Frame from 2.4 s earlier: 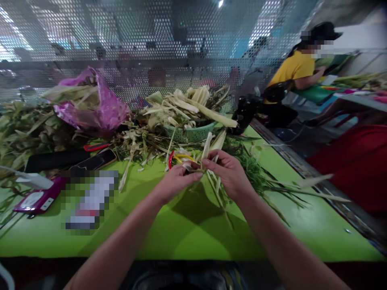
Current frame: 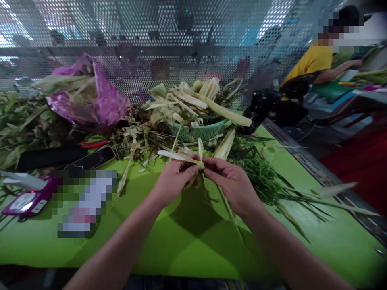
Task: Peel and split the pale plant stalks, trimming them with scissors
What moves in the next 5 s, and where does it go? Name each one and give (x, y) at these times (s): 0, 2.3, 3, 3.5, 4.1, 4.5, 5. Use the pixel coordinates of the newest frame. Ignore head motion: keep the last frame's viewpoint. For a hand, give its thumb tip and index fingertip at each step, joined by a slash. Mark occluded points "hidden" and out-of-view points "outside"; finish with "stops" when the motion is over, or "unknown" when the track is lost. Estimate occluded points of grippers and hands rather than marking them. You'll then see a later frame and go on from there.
pale plant stalk with split leaves: (200, 164) (161, 172) (189, 158) (195, 161) (196, 163) (196, 163) (201, 166)
left hand: (202, 165)/(203, 162) (183, 157)/(190, 165) (190, 158)/(189, 162) (196, 162)/(195, 164) (200, 168)/(201, 166) (200, 167)/(201, 170) (203, 172)/(204, 175)
right hand: (203, 169)/(200, 161) (139, 183)/(139, 173) (192, 166)/(193, 169) (199, 167)/(200, 172) (201, 166)/(201, 171) (201, 165)/(200, 169) (206, 159)/(204, 164)

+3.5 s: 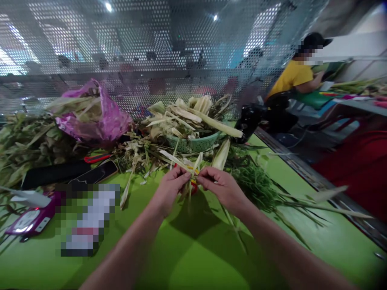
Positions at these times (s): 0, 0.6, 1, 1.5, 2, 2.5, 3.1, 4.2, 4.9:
pale plant stalk with split leaves: (193, 172) (195, 174) (195, 174) (199, 177) (194, 175) (185, 173) (196, 176) (197, 180) (195, 180)
left hand: (194, 173)/(193, 175) (199, 179)/(200, 177) (198, 177)/(199, 180) (201, 182)/(203, 186) (195, 176)/(195, 179) (190, 172)/(191, 177) (198, 182)/(200, 180) (198, 186)/(204, 184) (194, 187)/(197, 189)
right hand: (197, 178)/(199, 183) (199, 177)/(200, 181) (199, 175)/(199, 180) (203, 170)/(202, 174) (198, 177)/(200, 180) (191, 192)/(179, 190) (202, 175)/(201, 176) (200, 179)/(200, 179) (199, 183)/(198, 184)

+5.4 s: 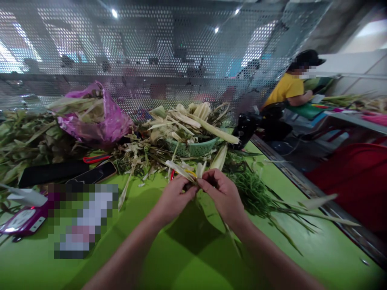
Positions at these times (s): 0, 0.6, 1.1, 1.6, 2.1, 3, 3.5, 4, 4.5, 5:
pale plant stalk with split leaves: (197, 180) (193, 180) (195, 180) (198, 181) (192, 183) (191, 186) (191, 188) (197, 183) (200, 181) (200, 180)
left hand: (200, 186)/(204, 181) (194, 180)/(196, 185) (196, 185)/(198, 194) (195, 185)/(197, 192) (193, 189)/(192, 188) (199, 192)/(194, 192) (200, 194)/(192, 196) (195, 188)/(199, 189) (194, 188)/(199, 192) (192, 187)/(196, 170)
right hand: (199, 179)/(202, 180) (199, 181)/(199, 178) (196, 183)/(196, 180) (200, 178)/(197, 177) (196, 185)/(196, 186) (197, 188)/(196, 192) (197, 188)/(192, 186) (203, 180)/(203, 173) (201, 180)/(201, 175) (203, 182)/(204, 173)

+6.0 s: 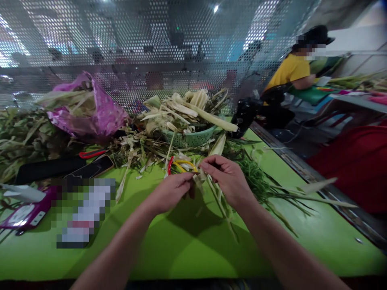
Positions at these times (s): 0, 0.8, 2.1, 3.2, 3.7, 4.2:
pale plant stalk with split leaves: (199, 175) (193, 168) (191, 168) (196, 174) (201, 180) (195, 172)
left hand: (192, 184)/(196, 191) (191, 175)/(196, 158) (187, 170)/(186, 178) (196, 182)/(199, 186) (200, 190)/(199, 198) (200, 178)/(202, 174)
right hand: (202, 163)/(201, 164) (193, 171)/(195, 162) (196, 168)/(199, 173) (199, 167)/(200, 153) (198, 170)/(200, 173) (198, 166)/(198, 165)

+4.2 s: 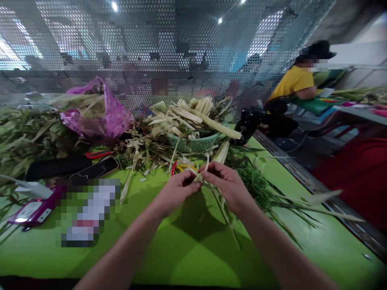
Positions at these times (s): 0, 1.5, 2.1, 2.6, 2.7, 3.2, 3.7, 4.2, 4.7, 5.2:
pale plant stalk with split leaves: (200, 177) (183, 173) (194, 175) (194, 175) (197, 176) (200, 179) (200, 180) (201, 176) (195, 176) (191, 173)
left hand: (205, 184)/(206, 179) (186, 166)/(187, 164) (196, 177)/(196, 173) (197, 178)/(197, 173) (199, 180)/(199, 176) (201, 181)/(204, 184) (201, 187)/(200, 191) (203, 184)/(201, 185) (197, 173)/(197, 179) (189, 167)/(190, 169)
right hand: (203, 172)/(203, 170) (188, 193)/(193, 201) (201, 172)/(202, 177) (202, 172)/(202, 172) (201, 173)/(200, 170) (202, 171)/(205, 175) (198, 176)/(201, 177) (203, 170)/(203, 168) (199, 175)/(200, 173) (199, 174)/(203, 176)

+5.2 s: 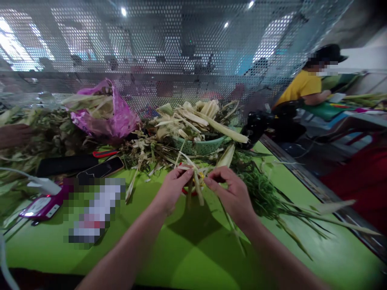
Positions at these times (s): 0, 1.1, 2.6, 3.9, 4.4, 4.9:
pale plant stalk with split leaves: (197, 176) (202, 178) (208, 186) (201, 177) (197, 177) (202, 180)
left hand: (195, 169)/(196, 172) (202, 178)/(201, 180) (215, 195)/(216, 194) (201, 173)/(202, 178) (200, 172)/(198, 179) (205, 178)/(206, 180)

